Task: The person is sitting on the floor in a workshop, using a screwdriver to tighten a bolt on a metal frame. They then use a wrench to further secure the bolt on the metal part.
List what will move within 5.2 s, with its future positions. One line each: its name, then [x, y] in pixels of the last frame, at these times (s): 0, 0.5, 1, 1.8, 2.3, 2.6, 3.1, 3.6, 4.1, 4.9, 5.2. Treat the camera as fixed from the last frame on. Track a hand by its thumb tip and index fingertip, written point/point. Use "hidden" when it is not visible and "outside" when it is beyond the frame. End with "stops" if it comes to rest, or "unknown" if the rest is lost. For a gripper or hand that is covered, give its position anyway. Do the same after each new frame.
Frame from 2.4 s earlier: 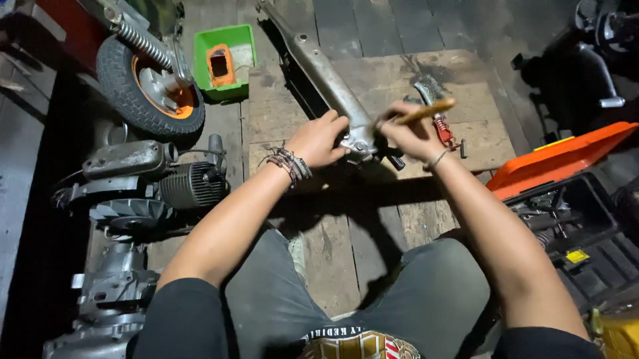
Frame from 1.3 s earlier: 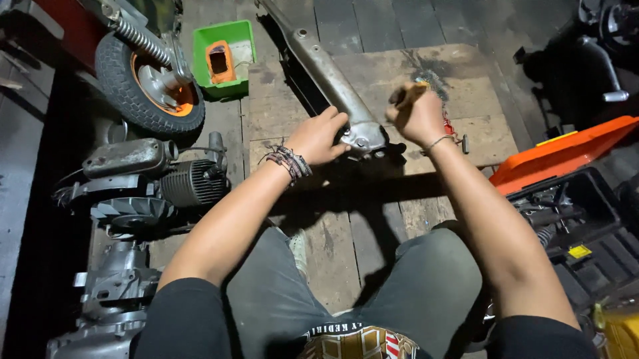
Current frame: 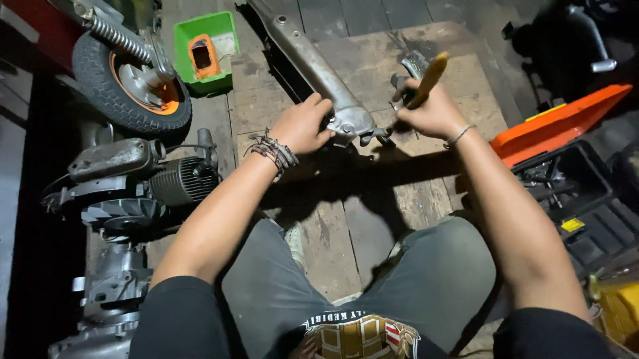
yellow-handled paintbrush: [424, 88] [440, 101] [399, 96] [377, 100] stops
black-handled screwdriver: [384, 140] [384, 140] [384, 140] [383, 133] [402, 93] [387, 102] [359, 137] [359, 133] [349, 130] [358, 125] [367, 126]
long silver metal frame arm: [312, 67] [310, 66] [310, 57] [306, 61] [295, 55] [295, 55] [307, 70] [302, 65] [303, 62] [303, 61] [320, 76]
left hand: [333, 135]/[327, 117] [341, 131]/[336, 108] [350, 114]/[345, 97] [319, 110]/[313, 93] [351, 87]/[350, 61] [334, 107]/[335, 100] [345, 128]/[351, 128] [342, 139]/[338, 121] [339, 139]/[338, 124] [339, 138]/[341, 121] [350, 148]/[349, 143]
right hand: [398, 117]/[399, 102] [421, 128]/[434, 123] [405, 117]/[409, 107] [395, 133]/[401, 131] [427, 104]/[432, 100] [411, 106]/[410, 93] [370, 140]/[353, 115] [382, 140]/[370, 127] [380, 137]/[369, 136] [385, 137]/[390, 137] [395, 148]/[390, 148]

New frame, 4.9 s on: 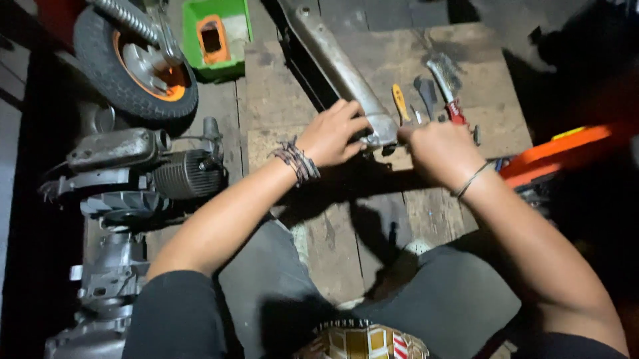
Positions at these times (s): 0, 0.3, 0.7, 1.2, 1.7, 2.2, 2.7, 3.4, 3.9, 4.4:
black-handled screwdriver: [393, 143] [400, 142] [413, 144] [426, 143] [409, 152] [402, 138] [387, 143] stops
long silver metal frame arm: [334, 65] [353, 82] [353, 82] [353, 82] [353, 82] [347, 72] [337, 63] stops
left hand: [361, 146]/[365, 129] [372, 157]/[372, 152] [360, 229]/[361, 227] [362, 226]/[363, 217] [405, 177]/[406, 146] [359, 151]/[361, 130] [365, 144]/[361, 132] stops
right hand: [412, 150]/[416, 150] [421, 162]/[414, 159] [420, 155]/[418, 150] [424, 153]/[427, 145] [417, 123]/[414, 111] [407, 157]/[397, 132] [407, 151]/[409, 157] [408, 162]/[411, 161] [415, 155]/[415, 159] [412, 156]/[412, 159]

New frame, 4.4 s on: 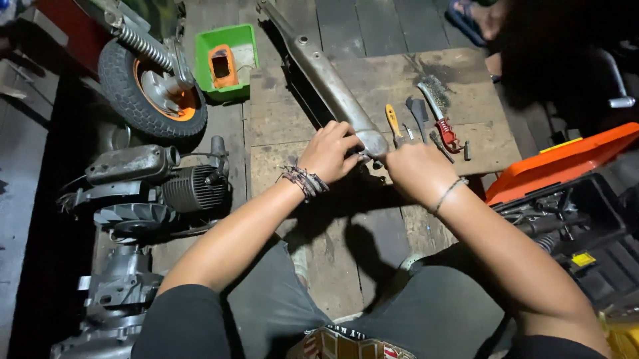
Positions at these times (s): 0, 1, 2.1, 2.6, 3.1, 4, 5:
left hand: [358, 159]/[356, 149] [357, 160]/[355, 148] [355, 159]/[353, 149] [354, 157]/[353, 149] [349, 159]/[352, 139] [343, 145]/[347, 137] [339, 143]/[341, 134]
right hand: [400, 169]/[401, 173] [397, 174]/[399, 176] [401, 163]/[405, 164] [401, 155]/[392, 144] [400, 157]/[393, 153] [402, 162]/[394, 154] [393, 148]/[387, 145]

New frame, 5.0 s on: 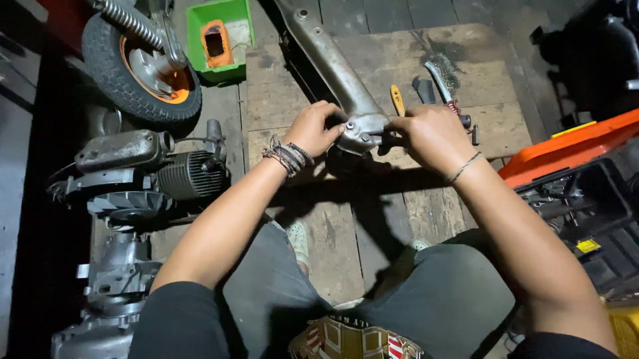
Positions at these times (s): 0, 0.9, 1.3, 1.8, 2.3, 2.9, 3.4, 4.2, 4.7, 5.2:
black-handled screwdriver: [387, 135] [370, 130] [364, 127] stops
right hand: [400, 133]/[393, 130] [391, 135]/[383, 135] [384, 136]/[382, 134] [387, 137]/[386, 138] [386, 135]/[384, 136] [388, 138]/[379, 135] [387, 134]/[383, 138] [387, 138]/[383, 138] [388, 133]/[383, 137] [387, 142]/[385, 138]

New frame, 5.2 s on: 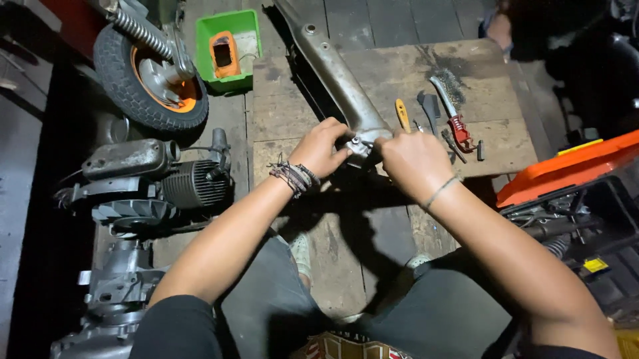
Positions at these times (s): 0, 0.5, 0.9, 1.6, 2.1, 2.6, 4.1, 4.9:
right hand: [392, 158]/[390, 154] [392, 154]/[391, 153] [388, 144]/[386, 148] [389, 154]/[388, 150] [392, 152]/[385, 149] [390, 154]/[382, 155] [397, 150]/[385, 153] [401, 147]/[392, 149]

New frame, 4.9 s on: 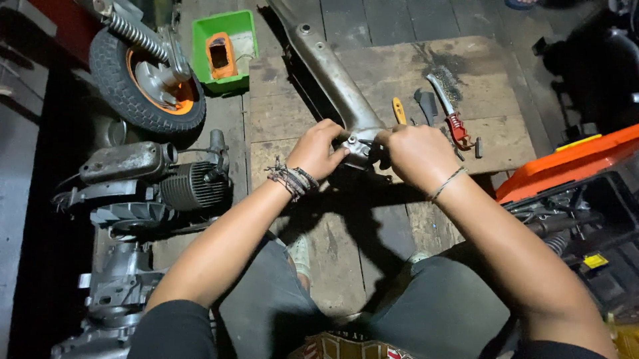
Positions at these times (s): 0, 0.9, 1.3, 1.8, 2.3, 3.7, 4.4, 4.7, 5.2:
black-handled screwdriver: [372, 144] [368, 137] [338, 150] [328, 127] [306, 158] [310, 155] [311, 160] [308, 160] [348, 129]
left hand: [346, 150]/[346, 137] [342, 146]/[345, 135] [351, 156]/[352, 149] [329, 135]/[331, 132] [329, 151]/[333, 147] [337, 148]/[335, 151] [338, 153]/[339, 157] [339, 153]/[341, 148] [347, 125]/[349, 125]
right hand: [397, 146]/[389, 148] [382, 162]/[374, 140] [382, 168]/[379, 151] [377, 147]/[383, 135] [377, 156]/[375, 140] [382, 159]/[379, 149] [382, 161]/[381, 149] [381, 159]/[380, 149] [367, 158]/[360, 126]

